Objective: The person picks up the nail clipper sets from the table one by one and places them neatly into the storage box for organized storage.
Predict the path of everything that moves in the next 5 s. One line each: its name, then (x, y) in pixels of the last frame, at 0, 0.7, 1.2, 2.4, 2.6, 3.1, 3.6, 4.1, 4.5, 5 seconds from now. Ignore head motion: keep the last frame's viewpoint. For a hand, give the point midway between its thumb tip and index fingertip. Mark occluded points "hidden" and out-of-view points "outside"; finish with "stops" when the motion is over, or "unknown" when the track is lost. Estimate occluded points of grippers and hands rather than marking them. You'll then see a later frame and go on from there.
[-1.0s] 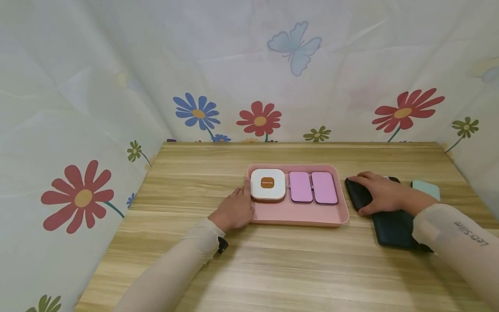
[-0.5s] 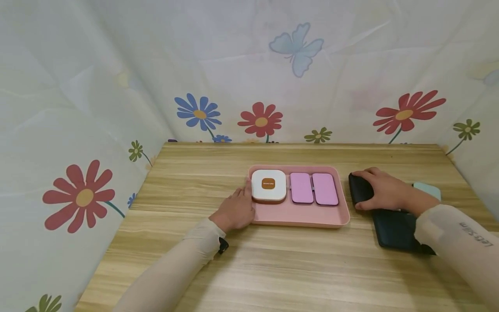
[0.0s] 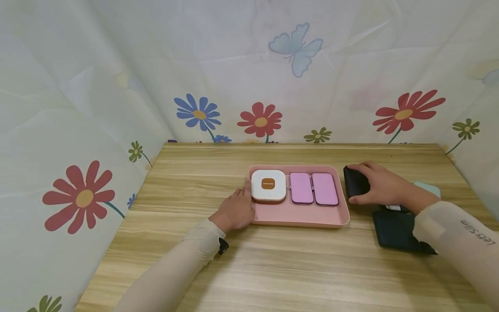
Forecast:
black nail clipper case: (358, 184) (338, 182) (325, 184) stops
right hand: (348, 182) (332, 182) (319, 185) (320, 188) (321, 190) (320, 189) (320, 189) (322, 190) (331, 182) (361, 185)

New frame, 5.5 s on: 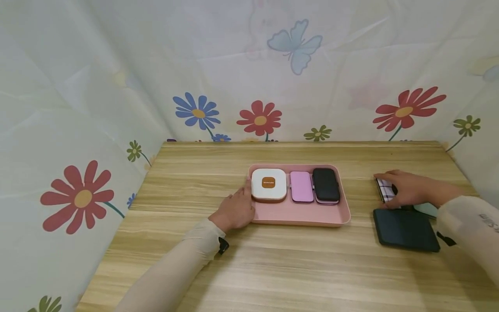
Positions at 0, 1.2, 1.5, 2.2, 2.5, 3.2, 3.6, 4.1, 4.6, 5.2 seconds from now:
plaid and black nail clipper case: (393, 192) (384, 185) (368, 182) (346, 178) (334, 178) (306, 177) (300, 181) stops
right hand: (377, 191) (373, 185) (358, 181) (339, 178) (328, 177) (303, 175) (296, 177) (295, 181) (297, 184) (299, 186)

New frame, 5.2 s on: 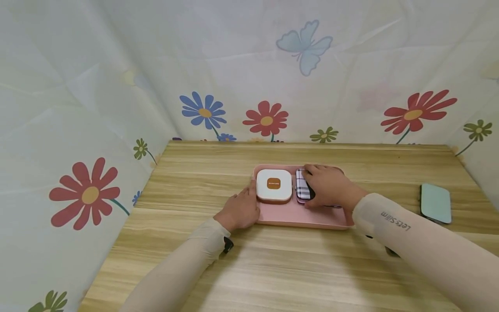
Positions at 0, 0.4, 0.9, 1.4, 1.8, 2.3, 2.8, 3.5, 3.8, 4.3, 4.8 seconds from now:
dark green nail clipper case: (391, 252) (391, 252) (391, 252) (391, 252) (391, 252) (391, 252) (391, 252) (420, 235) (420, 236) (411, 227) (396, 209)
right hand: (305, 188) (305, 188) (310, 189) (327, 181) (342, 185) (362, 182) (378, 203) (400, 234) (403, 235) (395, 228) (384, 209)

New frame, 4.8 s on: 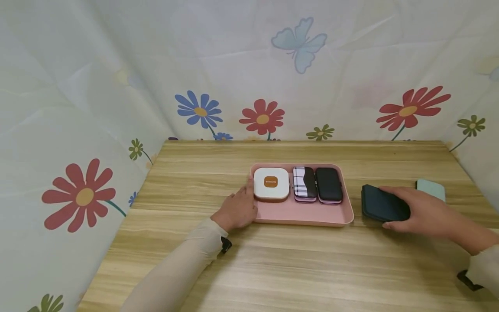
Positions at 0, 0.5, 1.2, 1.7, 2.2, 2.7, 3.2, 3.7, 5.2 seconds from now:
dark green nail clipper case: (390, 205) (364, 189) (321, 173) (295, 175) (282, 178) (271, 178) stops
right hand: (380, 205) (359, 190) (321, 174) (297, 176) (281, 179) (270, 180) (268, 180) (268, 179) (373, 170)

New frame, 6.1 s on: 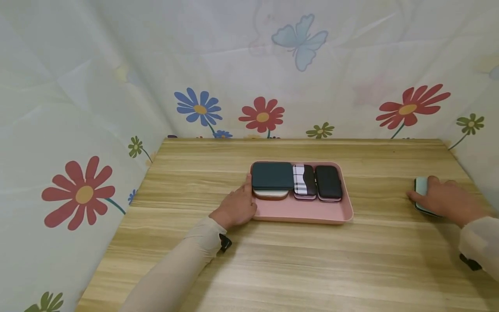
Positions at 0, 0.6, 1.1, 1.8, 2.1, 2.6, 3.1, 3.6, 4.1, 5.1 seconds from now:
mint green nail clipper case: (426, 195) (421, 193) (408, 188) (381, 177) (371, 173) (353, 170) (333, 171) (318, 174) stops
right hand: (420, 186) (416, 185) (402, 184) (376, 177) (366, 173) (349, 171) (329, 171) (315, 174) (312, 177) (319, 177)

